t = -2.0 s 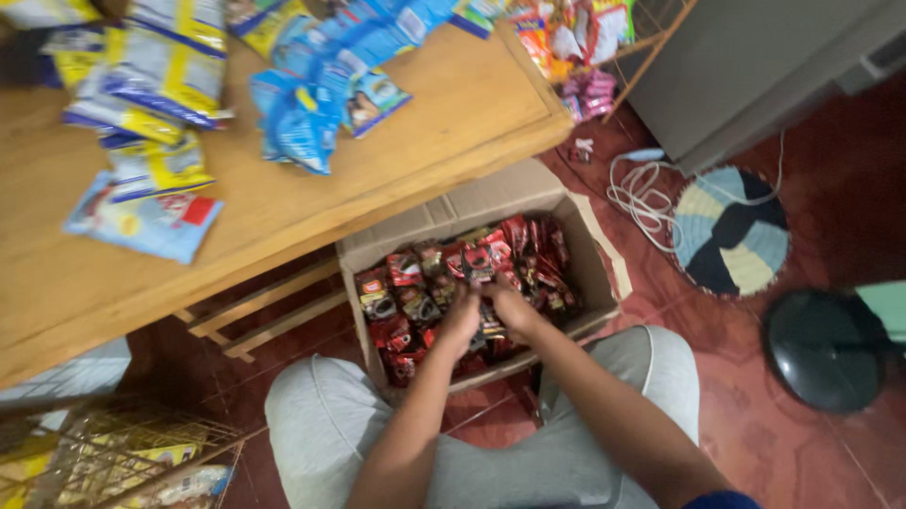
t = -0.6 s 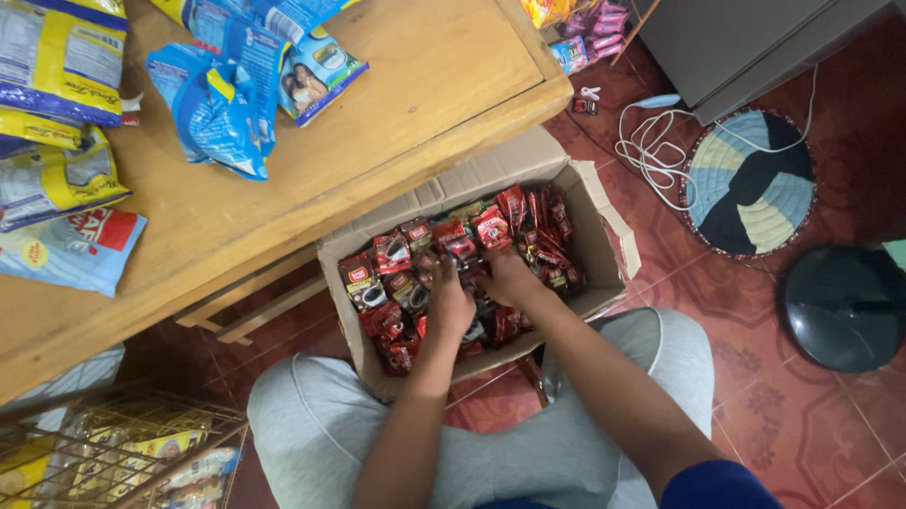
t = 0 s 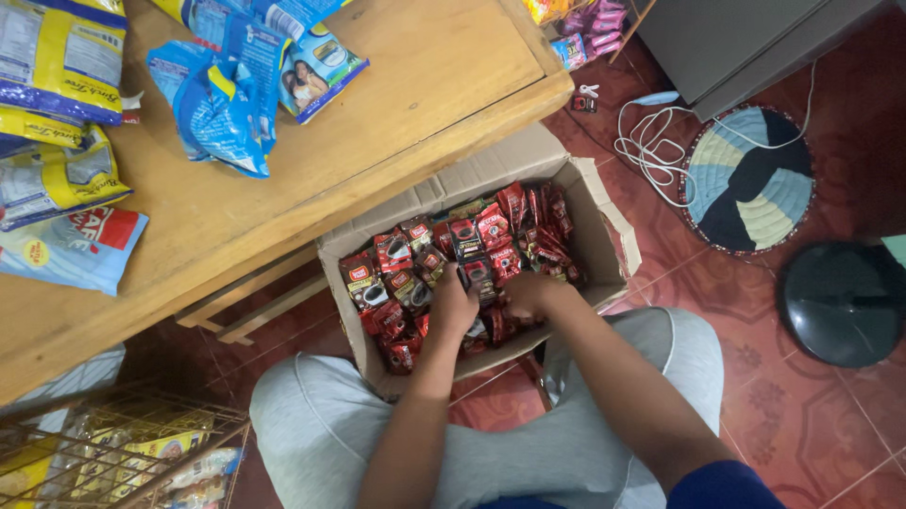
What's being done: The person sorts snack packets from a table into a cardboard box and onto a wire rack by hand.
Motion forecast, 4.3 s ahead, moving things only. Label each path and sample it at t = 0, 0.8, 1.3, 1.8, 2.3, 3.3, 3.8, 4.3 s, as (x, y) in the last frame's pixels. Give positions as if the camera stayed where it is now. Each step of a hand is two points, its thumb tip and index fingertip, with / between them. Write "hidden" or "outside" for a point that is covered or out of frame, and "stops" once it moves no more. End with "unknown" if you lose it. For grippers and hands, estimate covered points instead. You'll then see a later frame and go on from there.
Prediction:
small black and red sachet bundle: (474, 280) (481, 241) (563, 238) (554, 264) (549, 257) hidden hidden hidden
left hand: (477, 281)/(464, 268) (488, 266)/(469, 242) (562, 250)/(547, 232) (555, 281)/(546, 269) (547, 272)/(542, 263) (457, 237)/(446, 210) outside outside
right hand: (516, 311)/(514, 304) (496, 258)/(503, 237) (584, 243)/(591, 224) (570, 292)/(569, 288) (559, 288)/(558, 266) (473, 255)/(461, 219) outside outside

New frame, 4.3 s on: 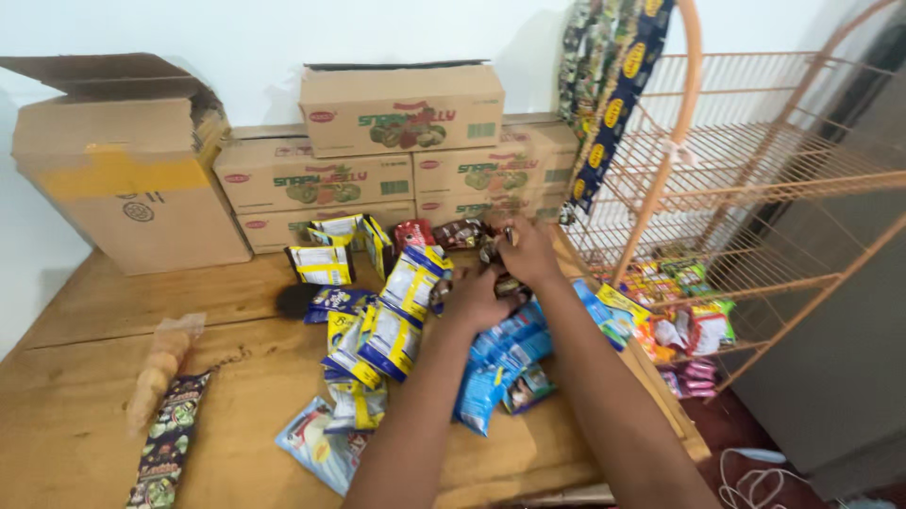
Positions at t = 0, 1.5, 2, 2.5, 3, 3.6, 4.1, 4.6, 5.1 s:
brown and gold coffee sachet strip: (501, 271) (479, 270) (469, 269) (465, 263) (449, 230) (555, 490) outside outside outside
red Nescafe sachet strip: (413, 233) (413, 233) (408, 234) (418, 207) (561, 224) (648, 493) outside (635, 497) (646, 501)
dark brown coffee sachets: (459, 233) (447, 236) (428, 236) (445, 216) (607, 252) outside outside outside outside
left hand: (521, 302)/(504, 270) (493, 298)/(466, 264) (481, 287)/(454, 260) (471, 277)/(443, 247) (480, 248)/(452, 224) outside/(584, 491) outside outside outside
right hand: (498, 236)/(501, 225) (443, 237)/(437, 244) (419, 245)/(422, 231) (441, 225)/(452, 210) (593, 259)/(609, 234) outside/(667, 444) outside outside/(654, 491) outside/(663, 494)

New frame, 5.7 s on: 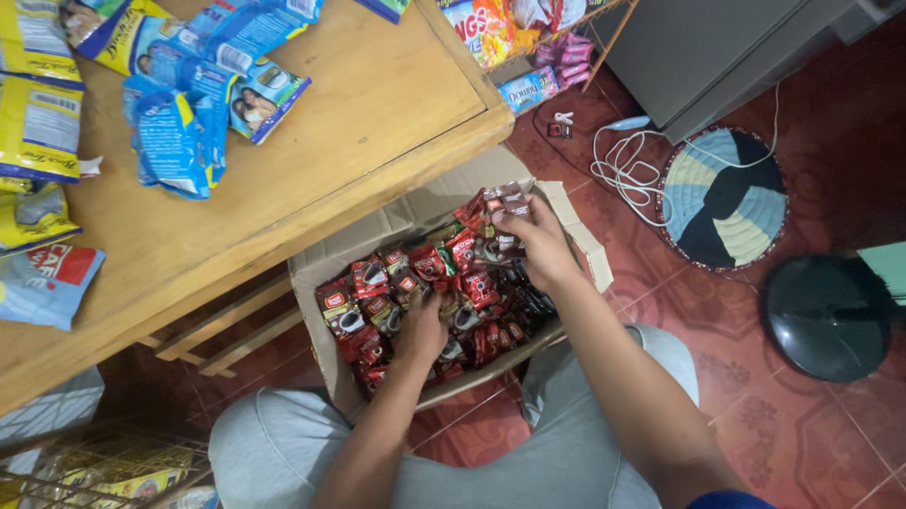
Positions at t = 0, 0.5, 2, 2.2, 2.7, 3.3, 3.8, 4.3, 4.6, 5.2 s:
red Nescafe sachet strip: (473, 213) (428, 262) (437, 268) (432, 265) (412, 263) (416, 269) (418, 274) (435, 278) (448, 268) (447, 264)
dark brown coffee sachets: (507, 212) (465, 253) (488, 250) (478, 254) (466, 278) (455, 269) (461, 277) hidden hidden hidden
left hand: (443, 319)/(438, 293) (446, 294)/(436, 274) (431, 277)/(429, 264) (427, 272)/(422, 263) (415, 267)/(403, 259) (421, 286)/(406, 275) (424, 285)/(415, 280) (449, 303)/(421, 295) (430, 293)/(424, 290) (437, 292)/(430, 297)
right hand: (498, 218)/(499, 199) (458, 258)/(449, 236) (485, 251)/(484, 240) (484, 263)/(495, 244) (484, 286)/(460, 266) (453, 282)/(453, 263) (470, 291)/(460, 274) (451, 268)/(444, 266) (471, 249)/(461, 249) (467, 252)/(461, 253)

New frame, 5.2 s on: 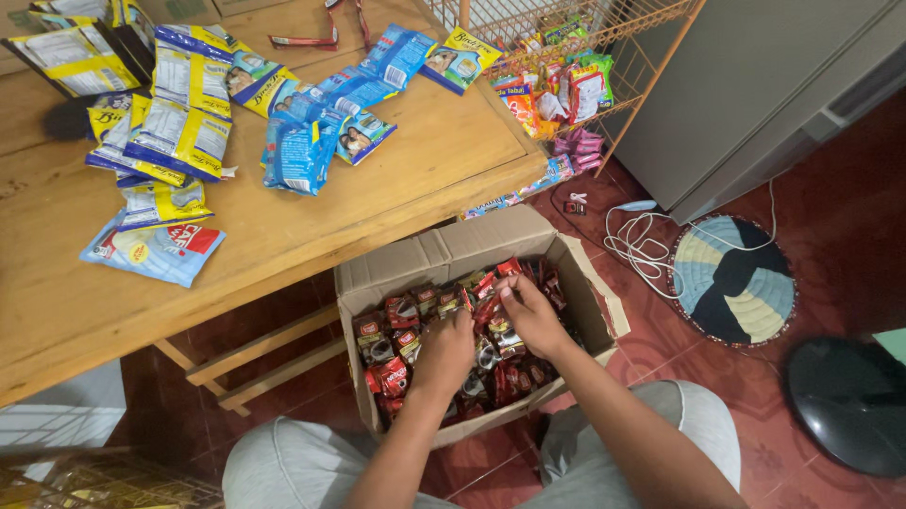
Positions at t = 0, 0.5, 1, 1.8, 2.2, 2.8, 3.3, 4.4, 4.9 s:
red Nescafe sachet strip: (483, 300) (483, 324) (488, 313) (482, 317) (486, 316) (492, 323) (489, 328) (522, 271) (511, 274)
left hand: (474, 323)/(467, 328) (465, 329)/(465, 338) (481, 328)/(460, 315) (474, 333)/(468, 331) (471, 334)/(463, 331) (482, 332)/(481, 310) (490, 334)/(472, 294) (452, 311)/(445, 294) (475, 343)/(476, 309)
right hand: (501, 292)/(495, 292) (497, 299)/(494, 303) (496, 298)/(497, 304) (489, 316)/(491, 309) (491, 318)/(492, 303) (502, 305)/(491, 307) (492, 307)/(465, 319) (521, 286)/(526, 284) (496, 307)/(511, 291)

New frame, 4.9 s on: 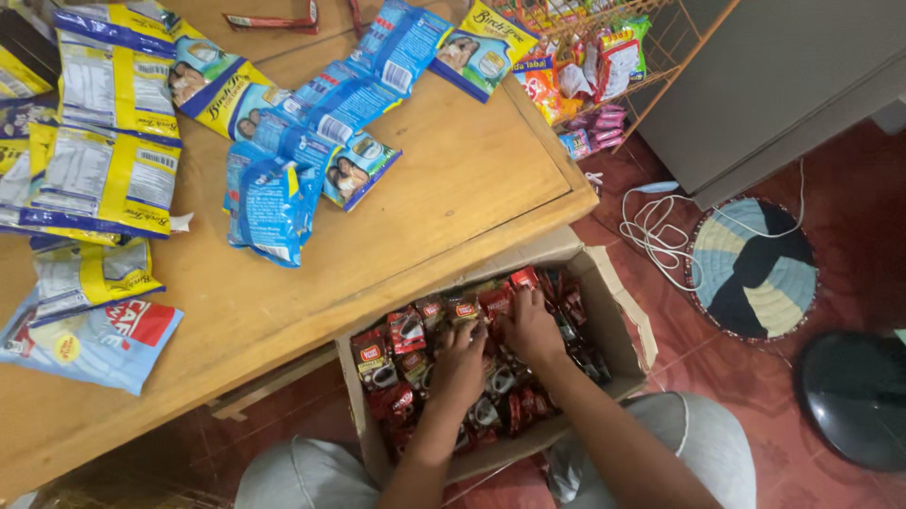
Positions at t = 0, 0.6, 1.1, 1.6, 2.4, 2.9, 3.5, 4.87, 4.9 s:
red Nescafe sachet strip: (522, 283) (497, 307) hidden hidden hidden hidden hidden hidden hidden
yellow and black Birch Tree sachet strip: (20, 57) (20, 57) (20, 57) (20, 57) (20, 57) outside outside (530, 302) (531, 304)
left hand: (480, 361)/(482, 323) (471, 360)/(473, 335) (374, 378)/(361, 357) (315, 223)/(295, 185) (298, 70)/(284, 42) outside outside (509, 370)/(425, 226) (516, 373)/(433, 230)
right hand: (503, 318)/(520, 301) (485, 347)/(483, 329) (397, 382)/(391, 348) (310, 271)/(311, 202) (302, 276)/(312, 200) (123, 132)/(80, 68) outside (643, 312)/(555, 226) (636, 322)/(552, 233)

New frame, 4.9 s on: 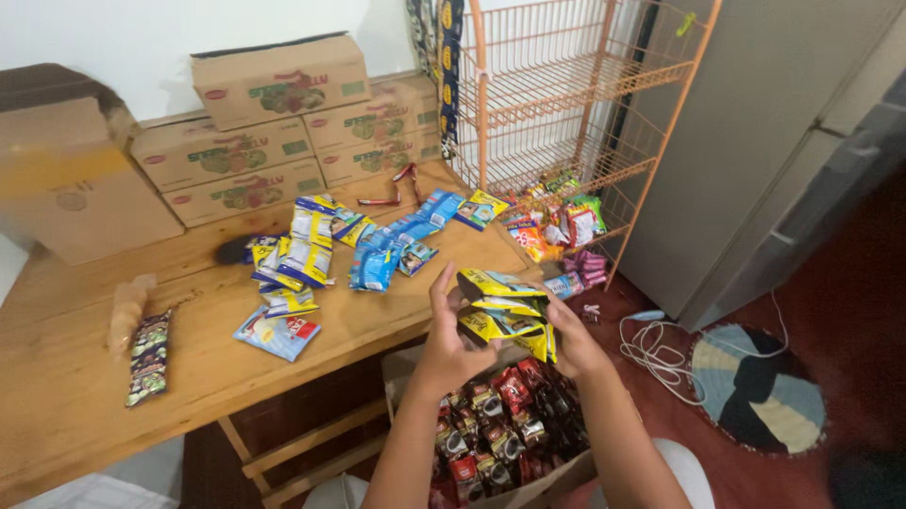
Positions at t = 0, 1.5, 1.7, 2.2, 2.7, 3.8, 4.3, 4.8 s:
yellow and black Birch Tree sachet strip: (505, 311) (503, 382) (492, 372) (506, 379) (487, 381) (493, 377) (505, 385) (502, 393)
left hand: (497, 340)/(451, 265) (462, 379)/(473, 359) (462, 393)/(467, 366) (474, 395)/(470, 398) (458, 382)/(472, 385) (450, 390)/(490, 395) (485, 399)/(499, 402) (479, 401)/(505, 420)
right hand: (553, 305)/(516, 280) (536, 406)/(526, 398) (524, 406)/(512, 376) (531, 357)/(513, 352) (537, 375)/(503, 357) (502, 401)/(505, 358) (495, 403)/(508, 364) (501, 388)/(501, 361)

